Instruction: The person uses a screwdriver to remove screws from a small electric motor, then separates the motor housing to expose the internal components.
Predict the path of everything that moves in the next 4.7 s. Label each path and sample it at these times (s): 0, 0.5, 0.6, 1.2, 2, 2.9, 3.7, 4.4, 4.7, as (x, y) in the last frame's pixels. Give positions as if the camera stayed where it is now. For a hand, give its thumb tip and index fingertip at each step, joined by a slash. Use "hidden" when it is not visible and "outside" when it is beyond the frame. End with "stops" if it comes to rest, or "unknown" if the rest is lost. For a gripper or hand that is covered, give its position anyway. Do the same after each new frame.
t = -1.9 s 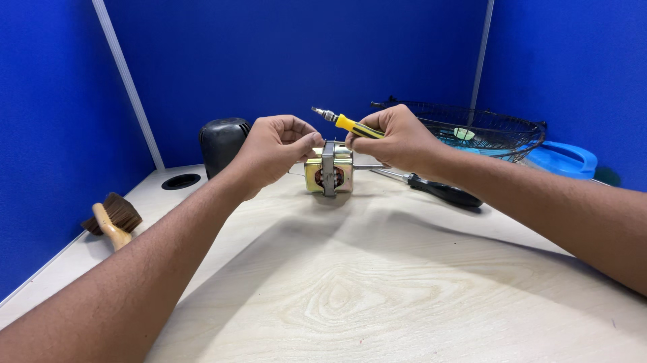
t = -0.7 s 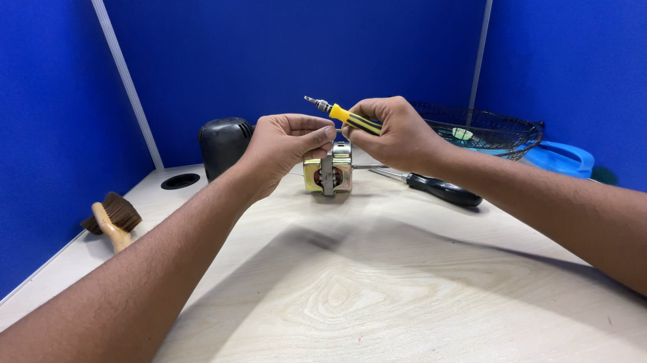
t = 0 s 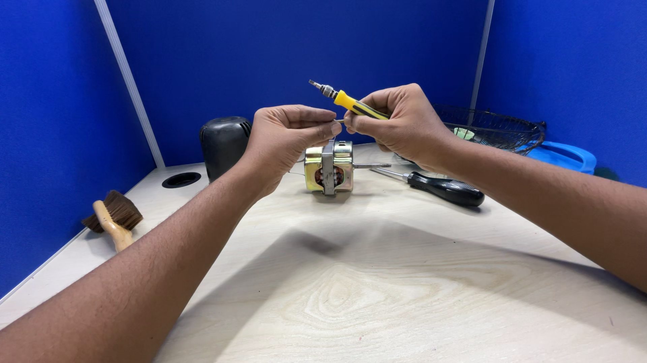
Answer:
yellow and black screwdriver: (352, 104) (359, 101) (361, 100) (362, 101) (359, 104) (361, 103) (357, 107) (355, 109) (350, 126)
small metal bolt with nut: (340, 120) (349, 124) (346, 122) (346, 122) (346, 123) hidden (341, 126) (341, 130) (276, 176)
left hand: (334, 126)/(333, 118) (344, 130)/(345, 122) (348, 133)/(346, 115) (353, 125)/(336, 111) (344, 120)/(338, 134) (341, 122)/(334, 134) (338, 116)/(338, 139) (346, 136)/(343, 131) (275, 175)/(279, 174)
right hand: (345, 124)/(349, 123) (350, 113)/(359, 135) (352, 110)/(358, 133) (350, 112)/(358, 132) (353, 116)/(358, 137) (352, 115)/(357, 136) (350, 121)/(355, 143) (348, 123)/(352, 143) (343, 135)/(342, 154)

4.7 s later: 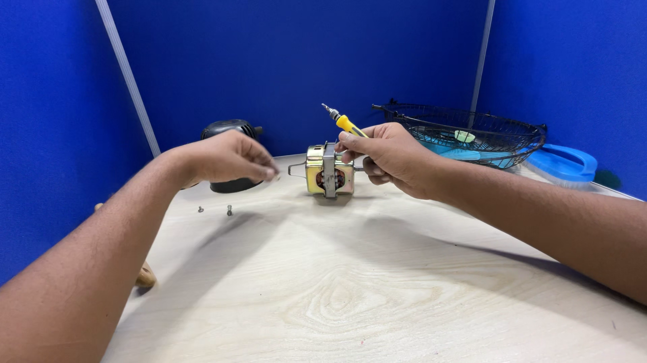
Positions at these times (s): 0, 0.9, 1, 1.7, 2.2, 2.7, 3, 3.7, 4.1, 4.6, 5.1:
yellow and black screwdriver: (350, 127) (379, 127) (374, 136) (366, 128) (368, 142) (372, 171) (369, 168) (367, 169) (365, 170) (372, 167) (374, 169)
metal electric motor: (330, 170) (334, 168) (335, 168) (333, 172) (325, 174) (325, 171) (329, 171) (332, 172) (335, 168) (339, 166) (345, 165)
small metal bolt with nut: (276, 177) hidden hidden hidden hidden (251, 207) stops
left hand: (275, 176)/(278, 175) (318, 186)/(289, 154) (328, 179)/(304, 160) (313, 145)/(303, 173) (299, 141)/(308, 166) (334, 169)/(314, 151) (333, 171)/(311, 150) (337, 172)/(328, 149) (337, 172)/(328, 152) (363, 191)/(318, 143) (362, 185)/(328, 154)
right hand: (342, 136)/(342, 155) (368, 136)/(365, 145) (364, 146)/(362, 159) (355, 142)/(358, 152) (361, 149)/(362, 164) (380, 167)/(378, 178) (372, 167)/(377, 184) (368, 163)/(365, 183) (363, 176)/(363, 178) (365, 155)/(371, 186) (367, 162)/(380, 189)

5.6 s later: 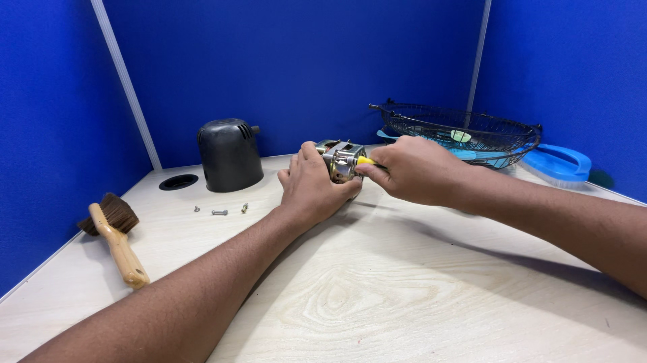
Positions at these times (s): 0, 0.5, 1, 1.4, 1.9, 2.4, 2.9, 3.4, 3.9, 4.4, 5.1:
left hand: (358, 185)/(321, 155) (357, 185)/(319, 154) (322, 161)/(320, 159) (319, 161)/(317, 158) (320, 163)/(317, 159) (320, 163)/(315, 158) (320, 163)/(315, 158) (322, 164)/(315, 160) stops
right hand: (357, 171)/(381, 179) (365, 172)/(370, 169) (372, 172)/(376, 170) (373, 169)/(377, 169) (377, 159)/(380, 172) (382, 167)/(386, 175) (373, 169)/(369, 166) (374, 170)/(377, 163) (377, 168)/(383, 166) (385, 157)/(384, 168) (381, 174)/(379, 162)

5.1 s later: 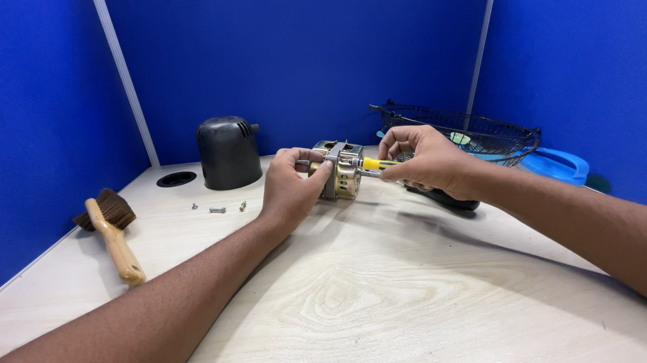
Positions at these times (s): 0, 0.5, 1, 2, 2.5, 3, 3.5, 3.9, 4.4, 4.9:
right hand: (383, 176)/(381, 164) (386, 163)/(387, 172) (389, 166)/(390, 172) (385, 167)/(387, 169) (385, 159)/(386, 171) (383, 166)/(385, 172) (384, 179)/(385, 163) (382, 178)/(384, 163) (386, 175)/(382, 163) (386, 165)/(384, 169)

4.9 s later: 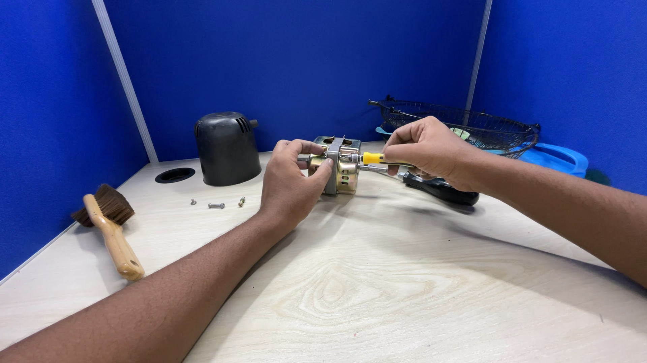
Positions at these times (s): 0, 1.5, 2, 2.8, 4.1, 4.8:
left hand: (328, 164)/(318, 155) (327, 164)/(318, 157) (325, 163)/(317, 159) (321, 154)/(318, 155) stops

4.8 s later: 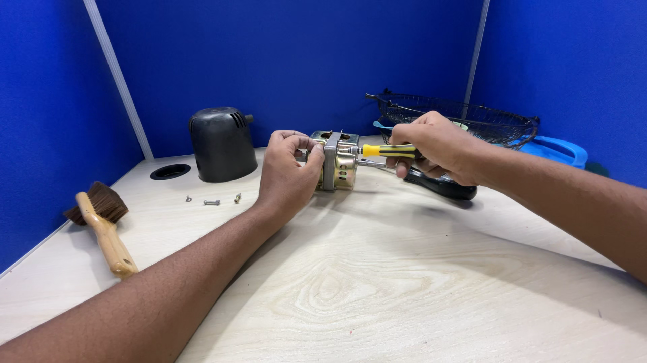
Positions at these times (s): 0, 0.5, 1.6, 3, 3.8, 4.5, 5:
right hand: (395, 146)/(393, 165) (389, 143)/(387, 156) (388, 155)/(387, 156) (386, 148)/(387, 153) (385, 154)/(382, 151) (388, 145)/(390, 151) (383, 151)/(384, 151)

